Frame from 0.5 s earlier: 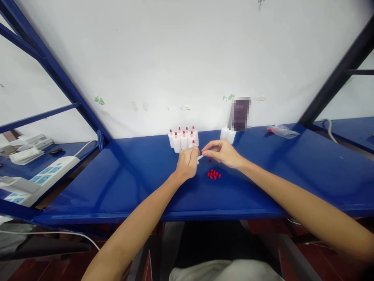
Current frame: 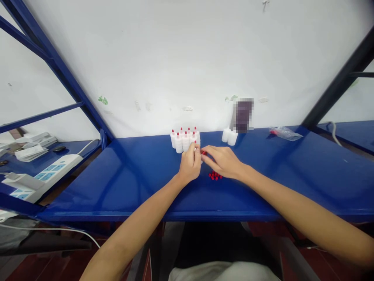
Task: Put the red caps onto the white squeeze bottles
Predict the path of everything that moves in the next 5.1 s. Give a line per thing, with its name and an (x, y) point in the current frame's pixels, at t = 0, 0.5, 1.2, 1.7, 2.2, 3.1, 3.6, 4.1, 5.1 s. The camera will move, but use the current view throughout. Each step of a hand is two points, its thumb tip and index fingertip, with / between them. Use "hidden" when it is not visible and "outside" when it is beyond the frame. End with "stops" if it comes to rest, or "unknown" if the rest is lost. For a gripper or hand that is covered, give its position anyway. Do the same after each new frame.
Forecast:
white squeeze bottle: (195, 153) (200, 155) (189, 146) (193, 147) (193, 147) (189, 150) (184, 147) stops
white squeeze bottle: (233, 137) (233, 137) (233, 137) (233, 137) (233, 137) (233, 137) (233, 137) (228, 138) (221, 138)
small red cap: (203, 153) hidden hidden (195, 139) (196, 139) (188, 139) (185, 138) (181, 137) (181, 137)
left hand: (198, 149)/(201, 153) (210, 154)/(210, 147) (198, 139)/(195, 134) (195, 141)/(195, 140) (198, 140)/(195, 140) (189, 143)/(186, 142) (185, 139)/(180, 136) (205, 153)/(200, 161) (210, 160)/(212, 161)
right hand: (203, 159)/(201, 155) (203, 161)/(205, 157) (209, 156)/(214, 160) (209, 159)/(213, 159) (210, 161)/(213, 160) (212, 158)/(217, 160) (236, 130)/(232, 133) unknown

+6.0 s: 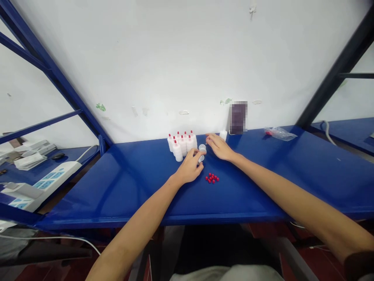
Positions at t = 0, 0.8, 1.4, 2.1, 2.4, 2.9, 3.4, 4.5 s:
white squeeze bottle: (203, 148) (210, 151) (216, 153) (198, 158) (198, 156) (198, 155) (194, 159) (200, 155)
left hand: (201, 163)/(208, 154) (206, 166)/(209, 155) (201, 152)/(202, 154) (197, 150)/(202, 162) (197, 148)/(201, 152) (204, 155)/(203, 155) (196, 160)/(197, 152) (206, 157)/(208, 157)
right hand: (207, 139)/(206, 144) (204, 147)/(204, 151) (210, 144)/(209, 150) (204, 155)/(197, 153) (201, 159)/(197, 148) (204, 157)/(198, 147) (214, 163)/(208, 162) (214, 155)/(212, 155)

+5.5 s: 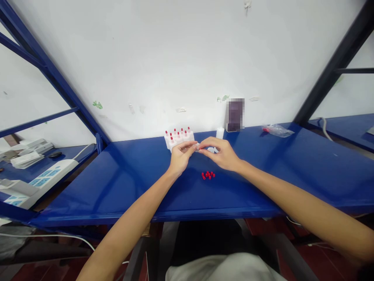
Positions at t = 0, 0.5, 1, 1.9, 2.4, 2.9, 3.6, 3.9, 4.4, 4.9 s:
white squeeze bottle: (194, 148) (197, 148) (188, 146) (187, 150) (186, 153) (187, 153) (187, 152) (187, 152) (186, 151) (185, 150)
white nozzle lid: hidden hidden hidden (208, 152) (208, 155) (202, 151) (200, 155) hidden hidden hidden
small red cap: hidden hidden hidden hidden hidden (193, 145) (199, 148) (194, 147) (186, 144) (184, 143)
left hand: (198, 146)/(197, 143) (202, 152)/(200, 143) (191, 144)/(190, 136) (191, 151)/(188, 161) (202, 178)/(205, 175) (196, 145)/(194, 147) (200, 149)/(200, 153) (191, 143)/(189, 143) (186, 147)/(186, 144) (185, 145)/(184, 144)
right hand: (201, 151)/(199, 150) (202, 151)/(199, 151) (199, 143)/(197, 143) (205, 152)/(201, 147) (209, 153)/(204, 154) (205, 152)/(201, 151) (203, 157)/(197, 151) (203, 152)/(199, 142) (217, 141)/(216, 142) (216, 148)/(215, 148)

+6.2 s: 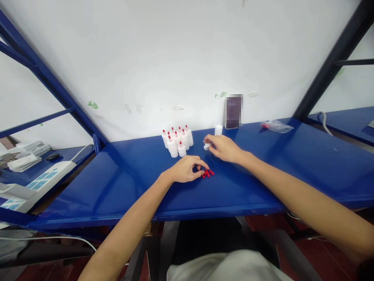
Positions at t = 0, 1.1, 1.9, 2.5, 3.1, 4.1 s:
white nozzle lid: (207, 146) (198, 151) (199, 157) (196, 153) hidden hidden
small red cap: hidden (193, 145) (199, 150) (195, 146) hidden (179, 139)
left hand: (203, 172)/(211, 171) (194, 144)/(193, 148) (199, 150)/(199, 153) (196, 146)/(195, 148) (181, 140)/(181, 139) (207, 179)/(203, 175)
right hand: (209, 146)/(205, 144) (202, 152)/(195, 149) (202, 158)/(198, 152) (199, 156)/(194, 147) (218, 152)/(221, 147) (205, 148)/(201, 147)

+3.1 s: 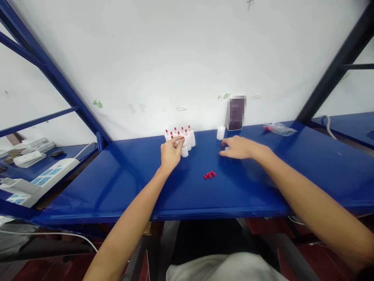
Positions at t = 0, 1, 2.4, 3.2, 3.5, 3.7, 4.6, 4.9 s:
white squeeze bottle: (220, 133) (220, 133) (220, 133) (220, 133) (219, 134) (210, 141) (193, 156) (194, 155)
small red cap: hidden hidden hidden hidden hidden hidden (210, 167) (202, 152)
left hand: (184, 140)/(184, 139) (208, 179)/(205, 175) (201, 151)/(199, 155) (181, 135)/(180, 133) (180, 136)/(179, 133) (182, 141)/(183, 143) (200, 154)/(201, 159) (198, 148)/(199, 163)
right hand: (221, 153)/(223, 148) (207, 149)/(203, 148) (202, 158)/(196, 151) (226, 130)/(224, 132) (219, 132)/(219, 128) (213, 143)/(210, 140) (214, 169)/(212, 170) (204, 157)/(202, 154)

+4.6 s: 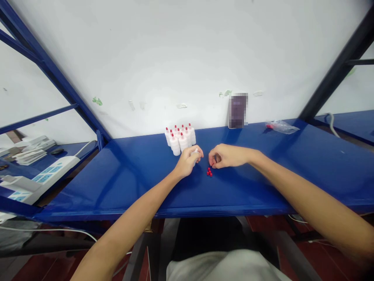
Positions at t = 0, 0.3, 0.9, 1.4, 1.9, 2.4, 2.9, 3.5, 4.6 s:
white squeeze bottle: (193, 154) (195, 153) (193, 155) (190, 162) (181, 159) (179, 157) (180, 157) (179, 160) (179, 155)
small red cap: (211, 165) (202, 150) (198, 150) (190, 158) (181, 154) (180, 152) (179, 151) hidden hidden
left hand: (201, 152)/(202, 157) (198, 146)/(199, 161) (200, 151)/(196, 163) (186, 160)/(183, 159) (183, 157)/(178, 153) (181, 159)/(174, 166) (182, 158)/(184, 171) (184, 161)/(186, 163) (171, 152)/(175, 154)
right hand: (215, 167)/(213, 168) (204, 155)/(202, 152) (198, 157)/(195, 154) (192, 156)/(192, 154) (208, 174)/(203, 168) (210, 181)/(207, 173) (201, 165)/(200, 168) (181, 164)/(179, 165) (181, 150)/(179, 153)

